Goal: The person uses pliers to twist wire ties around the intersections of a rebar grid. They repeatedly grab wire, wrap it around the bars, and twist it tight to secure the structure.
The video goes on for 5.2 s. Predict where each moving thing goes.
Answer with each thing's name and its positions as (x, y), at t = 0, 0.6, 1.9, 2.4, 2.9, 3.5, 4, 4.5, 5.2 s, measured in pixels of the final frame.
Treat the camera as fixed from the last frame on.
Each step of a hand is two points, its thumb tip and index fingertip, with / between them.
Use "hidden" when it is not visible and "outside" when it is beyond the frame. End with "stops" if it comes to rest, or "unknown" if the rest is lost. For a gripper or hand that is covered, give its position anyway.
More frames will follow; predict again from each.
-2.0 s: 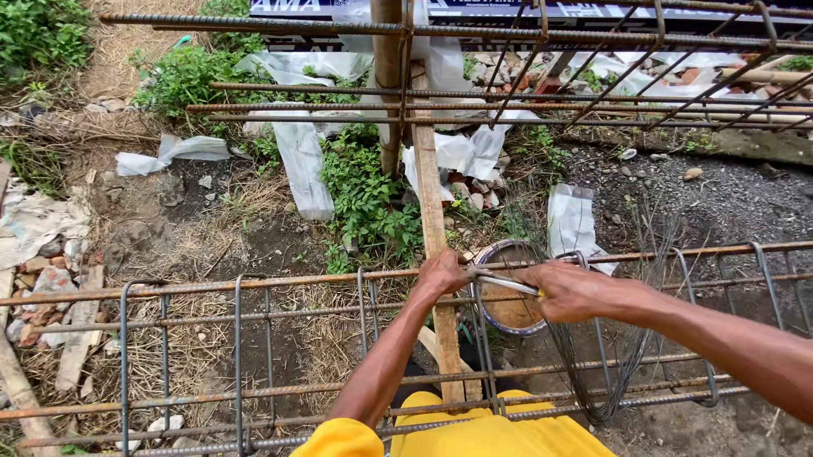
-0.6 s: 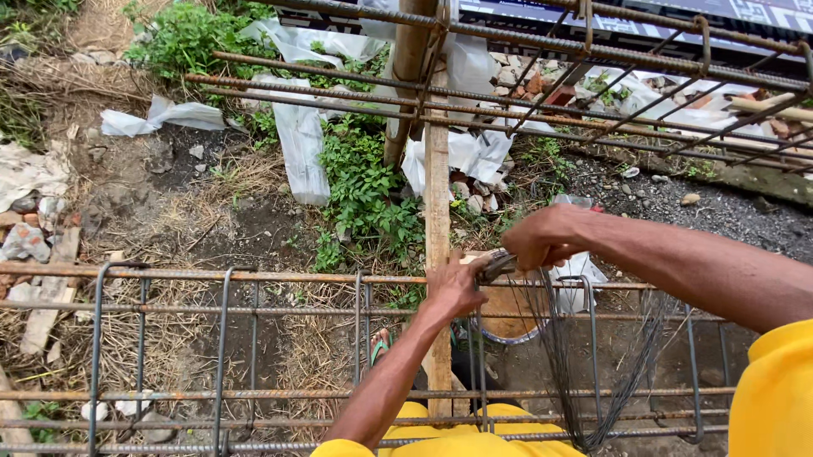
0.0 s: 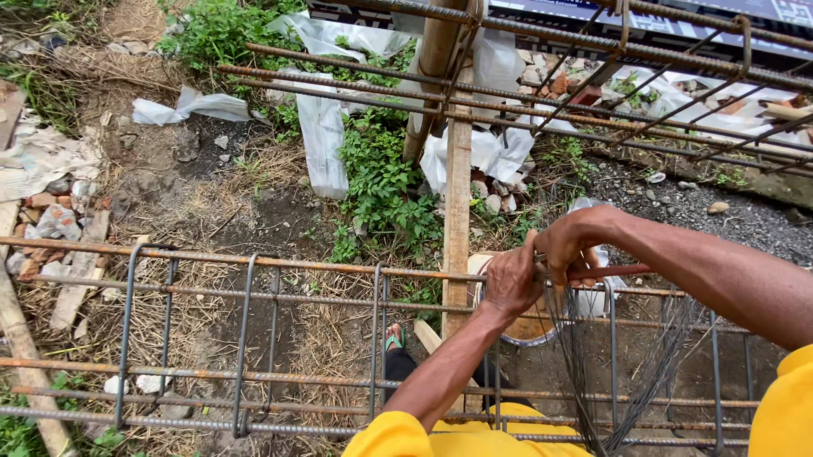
red-handled pliers: (565, 272) (568, 251) (564, 267) (561, 263) (563, 254) (565, 262) (569, 264) (578, 272) (635, 332)
left hand: (536, 270)/(532, 234) (542, 275)/(528, 259) (547, 277)/(554, 259) (544, 270)/(551, 240) (549, 264)/(550, 227) (554, 256)/(580, 227) (568, 276)/(580, 225) (599, 261)/(579, 255) (612, 336)/(654, 309)
right hand: (562, 294)/(560, 283) (575, 269)/(551, 239) (598, 280)/(613, 281) (615, 261)/(598, 240) (609, 247)/(598, 232) (604, 266)/(604, 267) (582, 274)/(595, 225) (602, 269)/(614, 256) (714, 354)/(714, 356)

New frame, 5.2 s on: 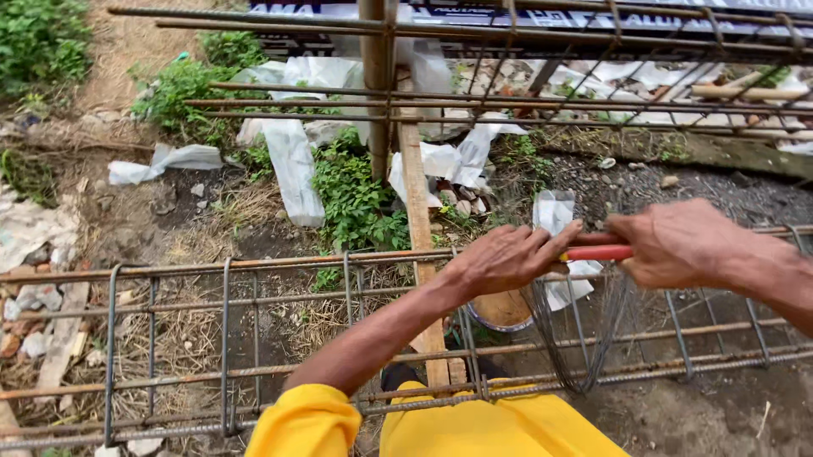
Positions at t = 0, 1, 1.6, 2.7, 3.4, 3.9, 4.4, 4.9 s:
red-handled pliers: (569, 250) (618, 334) (697, 399) (553, 300) outside outside outside (724, 322)
bundle of thin tie wire: (582, 362) (582, 362) (582, 362) (610, 338) outside outside (812, 351) (767, 356)
left hand: (553, 260)/(576, 224) outside outside outside outside outside outside outside
right hand: (632, 251)/(634, 254) (612, 394)/(593, 346) (682, 430)/(677, 414) (560, 328)/(562, 300) outside unknown

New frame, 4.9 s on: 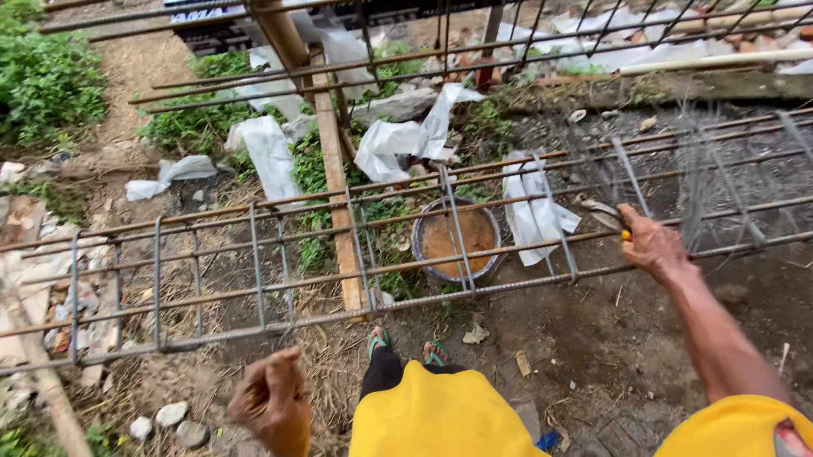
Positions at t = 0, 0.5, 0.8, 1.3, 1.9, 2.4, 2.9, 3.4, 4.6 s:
red-handled pliers: (617, 223) (684, 192) (577, 292) (449, 362) (414, 372) (432, 345) (405, 370) (411, 365) (435, 379)
single strand of tie wire: hidden hidden hidden (424, 373) (395, 378) (404, 348) (375, 357) (383, 344) (405, 368)
left hand: (278, 363)/(295, 362) (324, 371)/(346, 367) (438, 378)/(446, 393) (413, 376)/(426, 382) (399, 383)/(400, 354) (353, 348)/(366, 329) (358, 356)/(369, 351) (362, 345)/(368, 325) (375, 368)/(394, 364)
right hand: (633, 240)/(619, 205) (679, 202)/(688, 191) (583, 295)/(558, 290) (429, 368)/(438, 379) (400, 377)/(414, 389) (411, 332)/(411, 345) (383, 361)/(383, 365) (386, 361)/(393, 371) (407, 379)/(418, 392)

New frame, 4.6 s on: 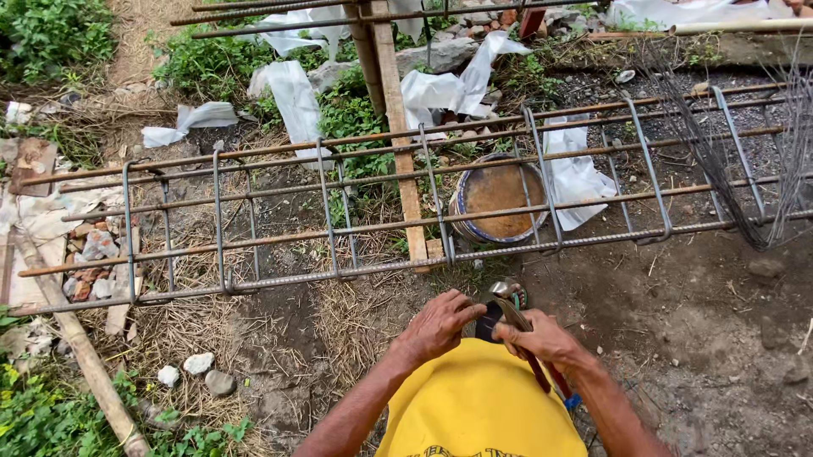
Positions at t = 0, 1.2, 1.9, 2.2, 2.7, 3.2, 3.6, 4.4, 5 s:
red-handled pliers: (523, 333) (546, 345) (501, 306) (499, 314) (534, 319) (565, 314) (557, 334) (468, 311) (474, 293)
single strand of tie wire: (493, 320) (504, 319) (476, 282) (472, 291) (485, 312) (438, 270) (448, 269) (461, 298) (459, 302)
left hand: (463, 319)/(483, 315) (449, 260)/(442, 266) (473, 272)/(471, 281) (453, 270)/(460, 269) (447, 308)/(449, 318) (433, 275)/(435, 269) (450, 252)/(440, 246) (449, 246)/(447, 230) (457, 264)/(461, 266)
right hand: (493, 331)/(504, 344) (519, 331)/(522, 347) (492, 302)/(497, 298) (479, 314)/(481, 297) (513, 319)/(512, 325) (539, 298)/(540, 299) (540, 310)/(537, 309) (461, 285)/(461, 283) (459, 271)/(458, 269)

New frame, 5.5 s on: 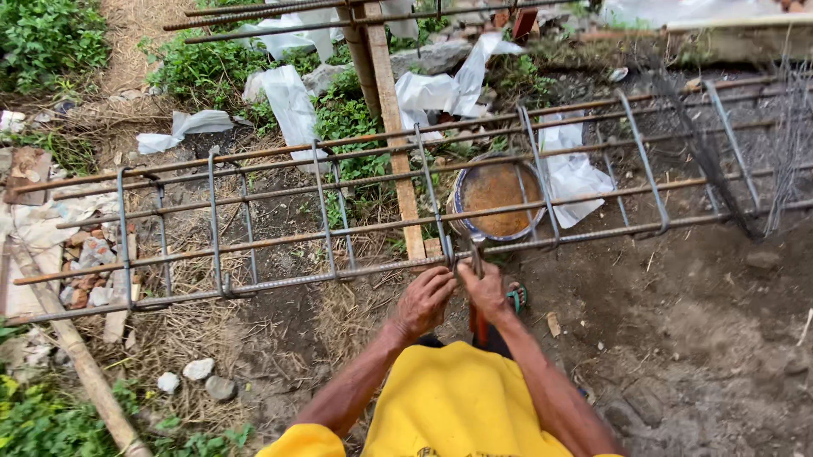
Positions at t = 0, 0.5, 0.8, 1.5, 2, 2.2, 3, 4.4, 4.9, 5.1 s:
red-handled pliers: (478, 286) (471, 272) (465, 273) (463, 275) (472, 271) (479, 285) (483, 293) (501, 329) (495, 312) (492, 316)
single strand of tie wire: (452, 277) (443, 263) (445, 262) (446, 263) (447, 259) (450, 267) (453, 269) (460, 299) (455, 351) (455, 354)
left hand: (452, 290)/(457, 283) (434, 275)/(438, 257) (441, 272)/(434, 265) (437, 262)/(437, 244) (441, 247)/(440, 242) (446, 259)/(446, 255) (450, 261)/(441, 266) (455, 286)/(463, 288) (456, 289)/(460, 307) (455, 290)/(457, 306)
right hand: (459, 263)/(458, 260) (454, 265)/(456, 262) (449, 267)/(460, 263) (451, 268)/(456, 263) (457, 266)/(457, 268) (460, 261)/(460, 273) (461, 275)/(463, 274) (476, 310)/(476, 309) (475, 319)/(472, 282) (476, 310)/(473, 305)

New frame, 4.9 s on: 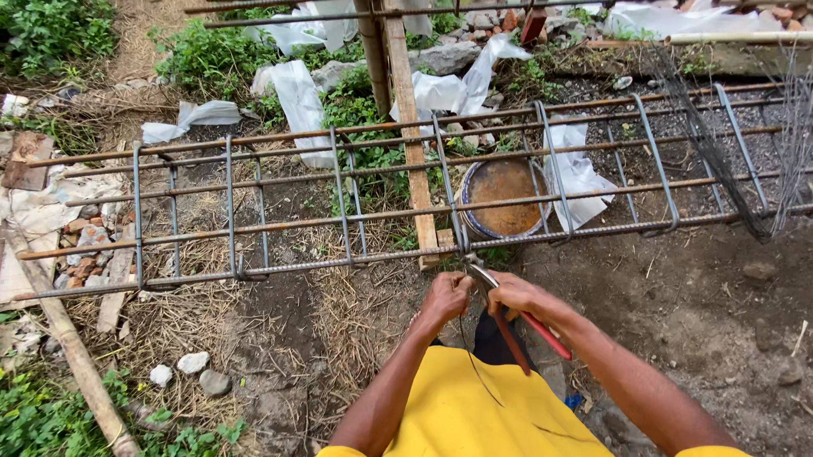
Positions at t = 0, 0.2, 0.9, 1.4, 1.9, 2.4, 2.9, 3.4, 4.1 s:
red-handled pliers: (506, 305) (502, 309) (497, 315) (511, 300) (537, 253) (536, 242) (533, 288) (513, 306) (520, 300)
single strand of tie wire: (466, 340) (466, 343) (502, 364) hidden hidden hidden hidden hidden hidden
left hand: (469, 279)/(472, 297) (468, 280)/(469, 296) (499, 272)/(500, 275) (498, 296)/(497, 278) (553, 273)/(539, 253) (554, 248)/(537, 232) (550, 296)/(546, 283) (531, 325)/(531, 311) (535, 316)/(528, 298)
right hand: (486, 311)/(482, 275) (487, 301)/(483, 298) (494, 307)/(490, 329) (531, 340)/(538, 356) (546, 262)/(542, 250) (552, 222)/(549, 222) (566, 309)/(565, 283) (518, 338)/(526, 359) (546, 332)/(542, 296)

